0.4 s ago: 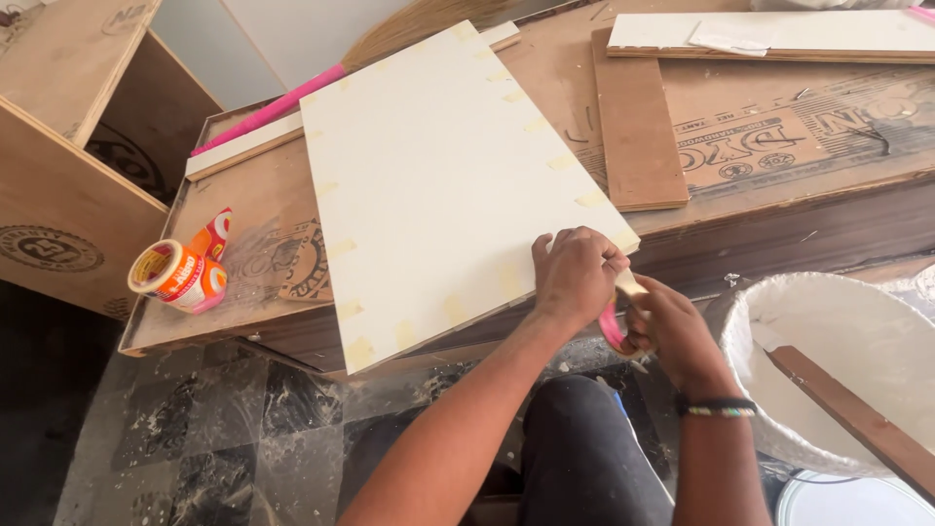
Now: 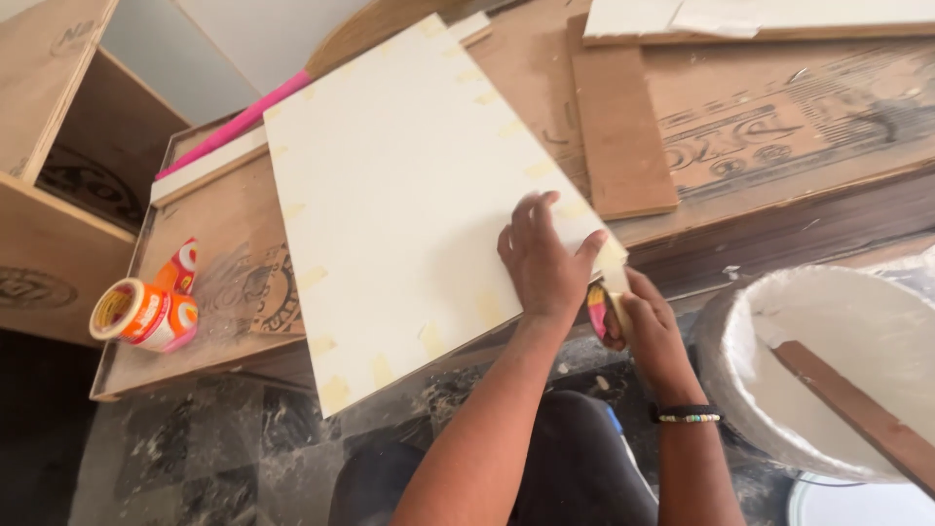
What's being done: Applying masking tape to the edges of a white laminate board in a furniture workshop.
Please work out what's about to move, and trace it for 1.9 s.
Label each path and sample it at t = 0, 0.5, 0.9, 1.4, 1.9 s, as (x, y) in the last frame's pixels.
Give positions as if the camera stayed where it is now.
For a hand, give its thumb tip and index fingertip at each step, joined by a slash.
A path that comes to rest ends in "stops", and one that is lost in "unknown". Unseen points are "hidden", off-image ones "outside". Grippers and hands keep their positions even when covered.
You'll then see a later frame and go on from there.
masking tape roll with pink core: (608, 311) (622, 334) (629, 342) (711, 157) (721, 134)
left hand: (606, 233)/(578, 213) (621, 263)/(604, 211) (625, 267)/(610, 214) (611, 340)/(570, 259) (490, 211)/(446, 173)
right hand: (624, 291)/(601, 280) (630, 273)/(605, 272) (643, 288)/(631, 291) (699, 163)/(704, 136) (702, 153)/(706, 119)

